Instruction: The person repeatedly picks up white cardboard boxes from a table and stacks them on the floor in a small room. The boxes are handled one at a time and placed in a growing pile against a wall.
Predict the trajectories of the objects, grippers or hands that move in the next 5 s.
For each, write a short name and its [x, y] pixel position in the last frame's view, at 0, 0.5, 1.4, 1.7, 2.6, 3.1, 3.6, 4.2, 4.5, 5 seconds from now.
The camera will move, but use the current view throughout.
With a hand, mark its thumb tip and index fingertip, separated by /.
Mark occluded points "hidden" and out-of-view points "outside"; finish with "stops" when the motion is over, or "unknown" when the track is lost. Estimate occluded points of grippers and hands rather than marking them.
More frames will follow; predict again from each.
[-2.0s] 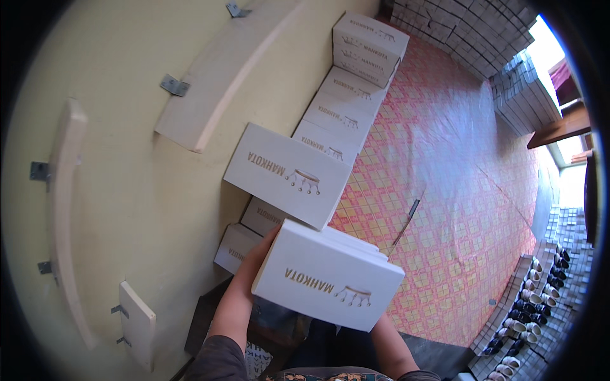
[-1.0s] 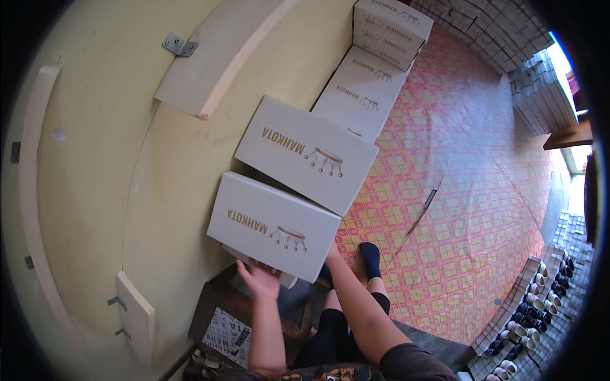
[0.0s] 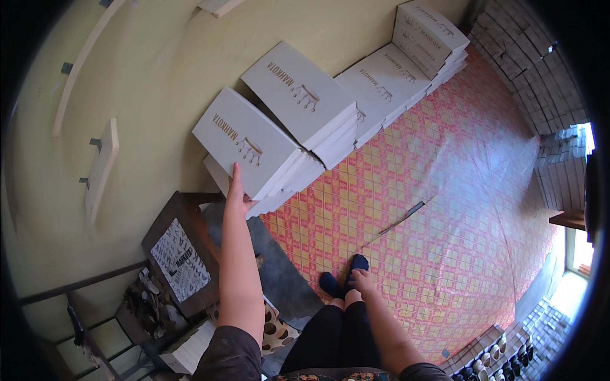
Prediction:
white MAHKOTA shoe box: [246, 143] [246, 143] [246, 162] [267, 201] [441, 271] [461, 236] [431, 137] [381, 77] [376, 76] [376, 78]
left hand: [234, 164]/[247, 168] [235, 164]/[246, 170] [240, 186]/[251, 185] [256, 231]/[260, 223] [420, 295]/[405, 286] [443, 263]/[427, 255] [420, 167]/[403, 167] [393, 117]/[379, 120] [392, 115]/[376, 119] [385, 187]/[375, 194]
right hand: [354, 269]/[352, 269] [343, 265]/[341, 264] [351, 280]/[347, 279] [351, 281]/[346, 278] [445, 301]/[450, 293] [454, 279]/[463, 270] [449, 176]/[456, 176] [404, 101]/[411, 103] [401, 100]/[408, 103] [408, 163]/[405, 168]

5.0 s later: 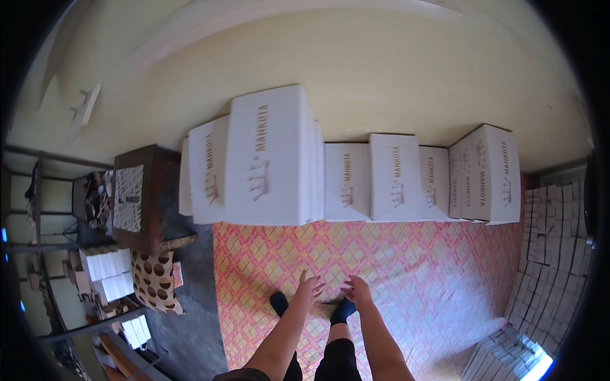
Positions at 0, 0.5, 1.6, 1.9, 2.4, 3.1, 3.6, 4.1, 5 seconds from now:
white MAHKOTA shoe box: [208, 171] [208, 171] [199, 278] [232, 312] [245, 340] outside outside [459, 361] [487, 324]
left hand: [316, 276]/[308, 271] [223, 225]/[227, 223] [205, 312]/[221, 312] [236, 337]/[244, 335] [254, 361]/[257, 355] outside outside outside/[408, 372] [446, 350]/[439, 343]
right hand: [353, 276]/[350, 275] [272, 228]/[275, 220] [234, 308]/[254, 289] [264, 333]/[279, 321] [283, 358]/[292, 341] outside outside/[361, 380] outside/[448, 366] [469, 352]/[469, 338]

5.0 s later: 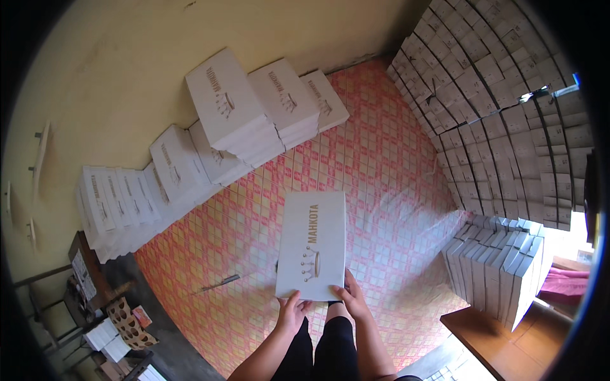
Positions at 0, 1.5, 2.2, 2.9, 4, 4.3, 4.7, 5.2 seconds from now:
white MAHKOTA shoe box: [312, 246] [390, 161] [342, 94] [318, 86] [321, 88] [321, 88] [321, 88] hidden
left hand: [297, 292]/[296, 285] [368, 209]/[372, 214] [343, 126]/[341, 132] [318, 122]/[321, 126] [312, 371]/[308, 343] outside outside outside
right hand: [335, 287]/[341, 267] [407, 203]/[404, 194] [371, 128]/[377, 123] [346, 117]/[352, 112] [349, 156]/[313, 147] outside outside [68, 314]/[65, 310]

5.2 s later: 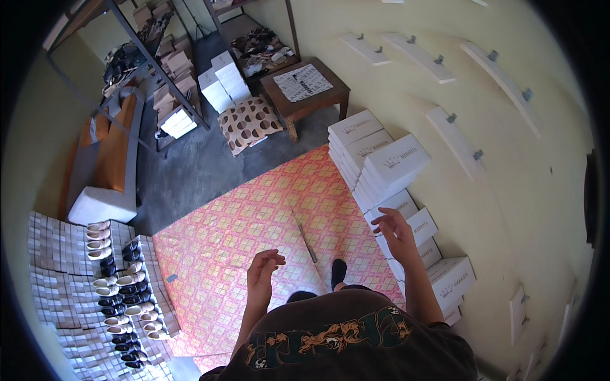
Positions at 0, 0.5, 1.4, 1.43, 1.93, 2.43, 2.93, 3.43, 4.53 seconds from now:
white MAHKOTA shoe box: [223, 65] [223, 65] [223, 65] [223, 65] [223, 65] [224, 67] [224, 68] [220, 64] [191, 78]
left hand: [272, 262]/[276, 254] [212, 197]/[217, 192] [170, 96]/[174, 95] [170, 93]/[173, 93] [189, 85]/[193, 88] [218, 80]/[218, 87] [222, 83]/[222, 88] [212, 83]/[214, 83] [184, 86]/[202, 85]
right hand: [382, 226]/[380, 211] [293, 153]/[289, 145] [234, 60]/[234, 59] [232, 58]/[232, 57] [229, 70]/[232, 70] [237, 71]/[244, 76] [234, 72]/[240, 76] [229, 79]/[236, 81] [178, 104]/[196, 108]

